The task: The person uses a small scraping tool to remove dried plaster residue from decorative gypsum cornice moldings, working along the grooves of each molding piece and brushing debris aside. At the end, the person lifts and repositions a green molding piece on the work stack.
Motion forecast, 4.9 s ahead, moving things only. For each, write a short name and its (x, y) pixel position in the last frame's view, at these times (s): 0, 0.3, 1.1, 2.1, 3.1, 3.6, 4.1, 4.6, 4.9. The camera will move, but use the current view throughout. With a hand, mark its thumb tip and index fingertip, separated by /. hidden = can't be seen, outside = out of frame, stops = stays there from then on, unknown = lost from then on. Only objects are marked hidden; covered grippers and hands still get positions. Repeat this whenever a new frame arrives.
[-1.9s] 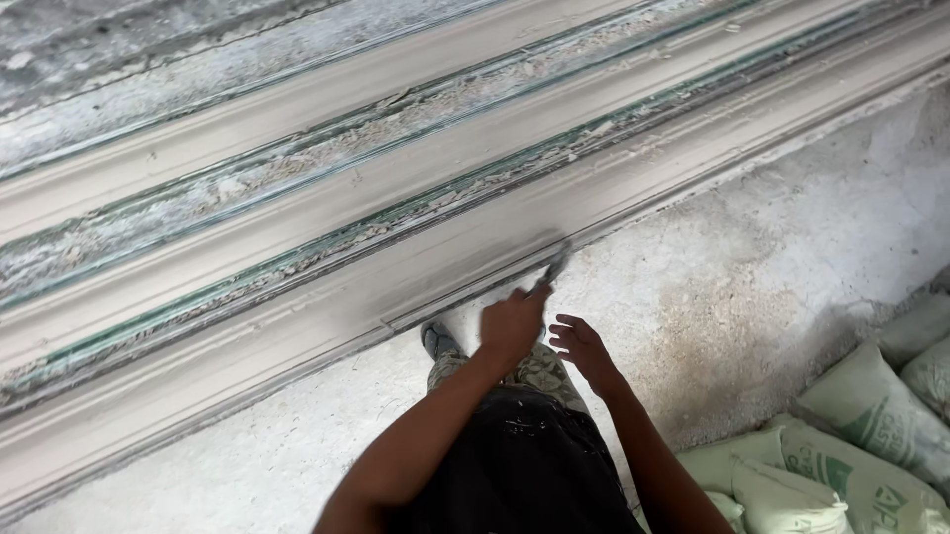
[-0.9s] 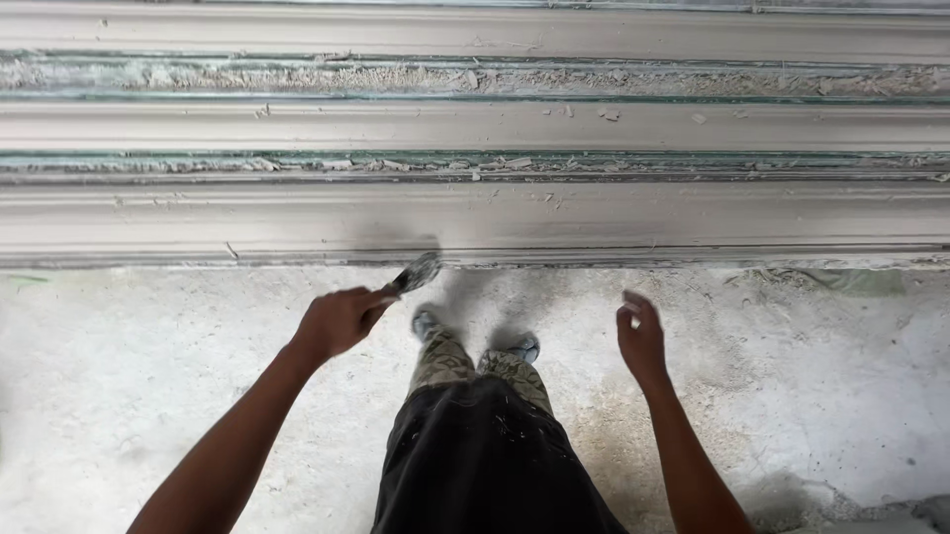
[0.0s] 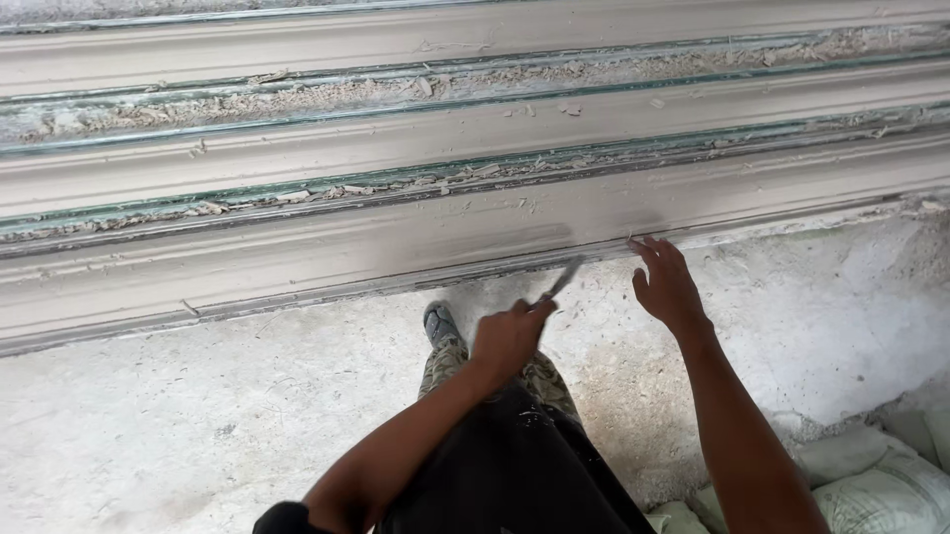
small metal scraper with purple handle: (555, 289) (491, 289) (534, 271) (587, 264) (687, 242) (638, 297) (612, 275) (653, 280) (642, 257)
left hand: (542, 318)/(552, 305) (478, 321)/(489, 307) (522, 299)/(523, 285) (569, 298)/(574, 280) (673, 265)/(676, 252) (658, 323)/(627, 308) (628, 279)/(614, 280) (658, 302)/(646, 292) (634, 286)/(628, 264)
right hand: (638, 272)/(633, 242) (641, 273)/(632, 243) (720, 243)/(731, 209) (733, 247)/(733, 222) (736, 235)/(724, 214) (702, 218)/(690, 203) (692, 214)/(708, 205) (707, 218)/(720, 216) (774, 221)/(771, 206)

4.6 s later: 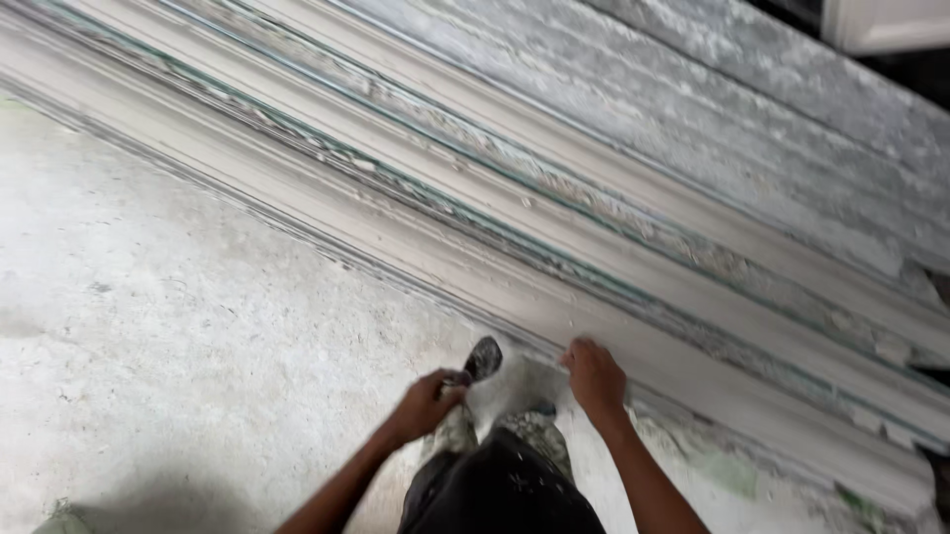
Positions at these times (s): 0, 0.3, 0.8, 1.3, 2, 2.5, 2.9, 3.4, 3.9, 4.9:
small metal scraper with purple handle: (472, 369) (475, 342) (538, 371) (604, 400) (625, 412) (636, 420) (633, 413) (666, 426) (588, 411) (541, 429)
left hand: (460, 388)/(463, 378) (448, 359)/(461, 342) (515, 388)/(527, 380) (583, 408)/(597, 408) (603, 423)/(613, 420) (619, 430)/(640, 428) (613, 422)/(624, 415) (649, 440)/(666, 426) (559, 423)/(582, 411) (542, 460)/(533, 433)
right hand: (564, 357)/(576, 362) (621, 400)/(627, 385) (673, 433)/(679, 415) (680, 443)/(680, 419) (694, 454)/(687, 424) (660, 493)/(674, 472) (650, 494)/(654, 477) (692, 488)/(683, 468) (713, 529)/(698, 520) (648, 467)/(646, 477)

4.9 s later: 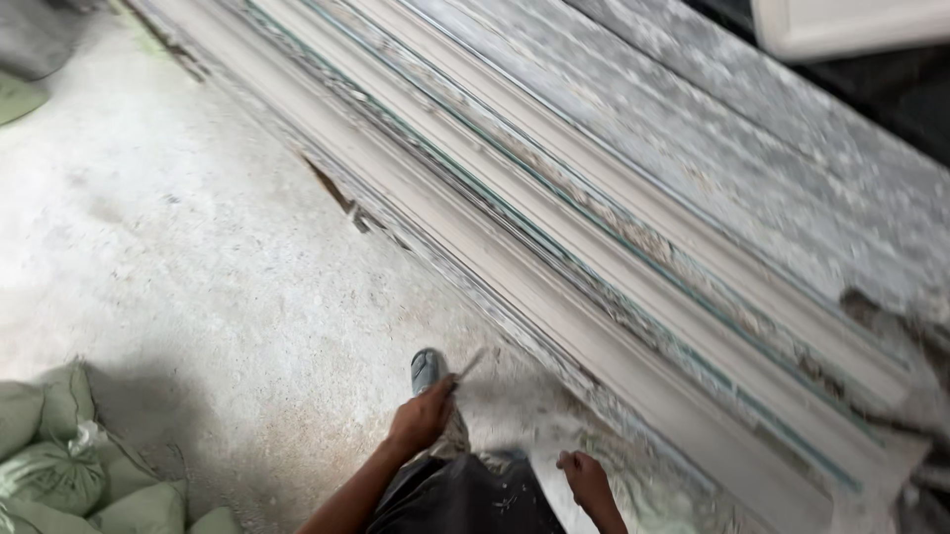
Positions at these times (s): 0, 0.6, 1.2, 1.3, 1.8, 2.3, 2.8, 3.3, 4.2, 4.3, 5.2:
small metal scraper with purple handle: (460, 372) (362, 316) (264, 256) (251, 237) (180, 123) (134, 2) outside outside outside outside (156, 17)
left hand: (451, 398)/(453, 376) (360, 325)/(360, 336) (263, 253)/(276, 264) (249, 233)/(260, 245) (175, 143)/(186, 148) (99, 1)/outside (122, 6)/(124, 1) (126, 24)/(133, 20) (90, 20)/(110, 36) outside/(97, 5) (135, 9)/(157, 15)
right hand: (559, 449)/(558, 463) (418, 344)/(415, 346) (277, 284)/(276, 263) (251, 273)/(252, 232) (188, 137)/(187, 121) (129, 11)/(143, 1) (119, 4)/outside outside outside (70, 25)/(102, 20) (197, 70)/(233, 102)

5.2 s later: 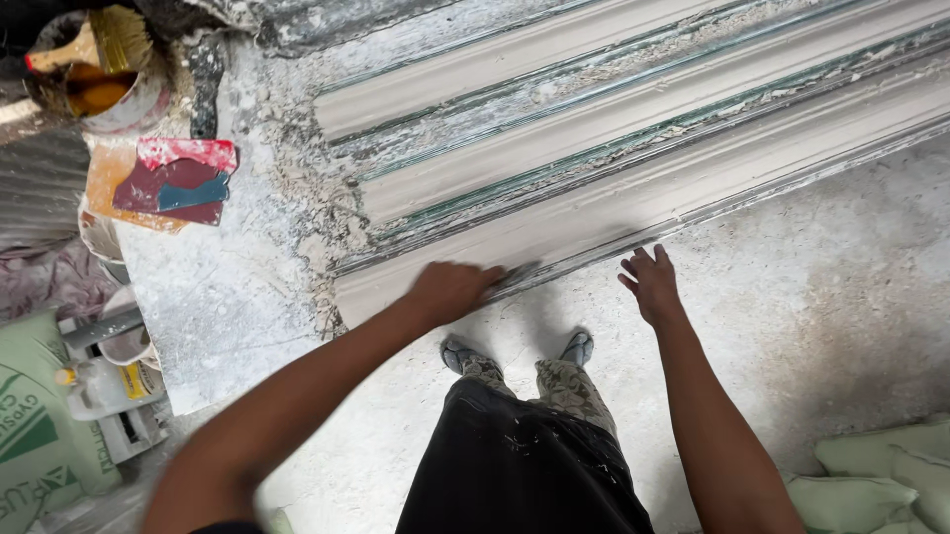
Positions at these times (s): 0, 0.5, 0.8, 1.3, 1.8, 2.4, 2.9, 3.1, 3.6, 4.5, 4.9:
small metal scraper with purple handle: (509, 276) (627, 245) (499, 284) (654, 229) (583, 234) (539, 258) (649, 223) (612, 235) (693, 219) (714, 202) (814, 164)
left hand: (486, 298)/(495, 276) (600, 256)/(594, 257) (482, 303)/(498, 278) (637, 235)/(630, 232) (570, 240)/(555, 234) (532, 265)/(534, 246) (637, 232)/(641, 214) (606, 243)/(602, 229) (669, 228)/(704, 217) (702, 217)/(702, 206) (787, 175)/(781, 180)
right hand: (629, 250)/(656, 235) (635, 263)/(631, 241) (704, 240)/(717, 218) (731, 226)/(747, 200) (722, 209)/(763, 187) (742, 210)/(777, 174) (779, 193)/(774, 184) (779, 189)/(763, 177) (791, 194)/(795, 184) (883, 143)/(918, 117) (887, 153)/(906, 126)

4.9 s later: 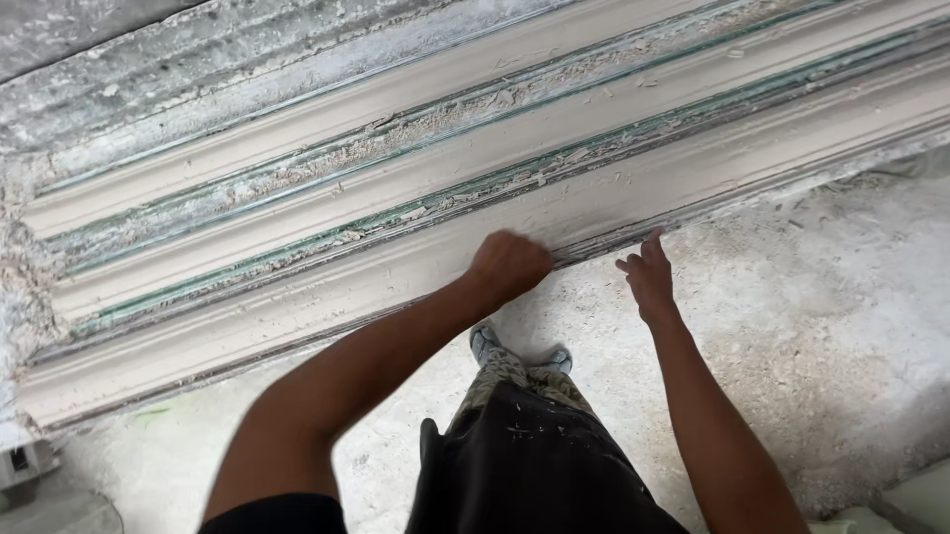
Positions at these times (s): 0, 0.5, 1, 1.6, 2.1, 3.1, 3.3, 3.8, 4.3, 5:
small metal scraper with purple handle: (555, 257) (477, 277) (476, 276) (551, 255) (726, 206) (622, 252) (580, 299) (622, 255) (588, 252) (739, 194)
left hand: (525, 268)/(525, 271) (465, 295)/(477, 261) (458, 290)/(464, 278) (535, 262)/(545, 247) (696, 218)/(700, 211) (619, 277)/(607, 261) (589, 316)/(573, 317) (639, 252)/(629, 266) (571, 289)/(574, 266) (708, 210)/(699, 218)
right hand: (625, 250)/(660, 217) (614, 249)/(664, 226) (690, 300)/(698, 284) (739, 189)/(795, 173) (727, 205)/(774, 176) (706, 152)/(706, 130) (614, 189)/(607, 180) (642, 212)/(621, 193) (789, 194)/(801, 160) (814, 166)/(886, 141)

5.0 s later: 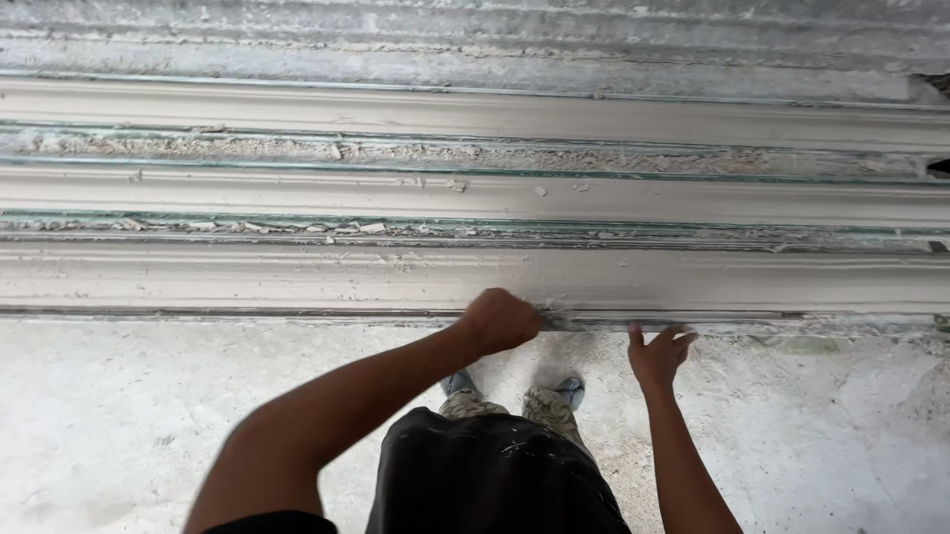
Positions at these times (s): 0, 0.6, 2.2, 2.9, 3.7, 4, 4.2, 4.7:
small metal scraper with purple handle: (551, 317) (476, 300) (616, 320) (653, 323) (656, 323) (590, 322) (738, 327) (742, 329)
left hand: (520, 322)/(512, 326) (466, 307)/(447, 309) (587, 324)/(588, 317) (628, 328)/(630, 319) (626, 326)/(631, 322) (576, 329)/(587, 317) (704, 333)/(708, 324) (712, 337)/(714, 329)
right hand: (627, 315)/(692, 316) (627, 317)/(686, 316) (691, 341)/(722, 314) (710, 349)/(723, 316) (774, 328)/(825, 294) (769, 319)/(829, 273) (766, 323)/(822, 279) (782, 325)/(830, 281)

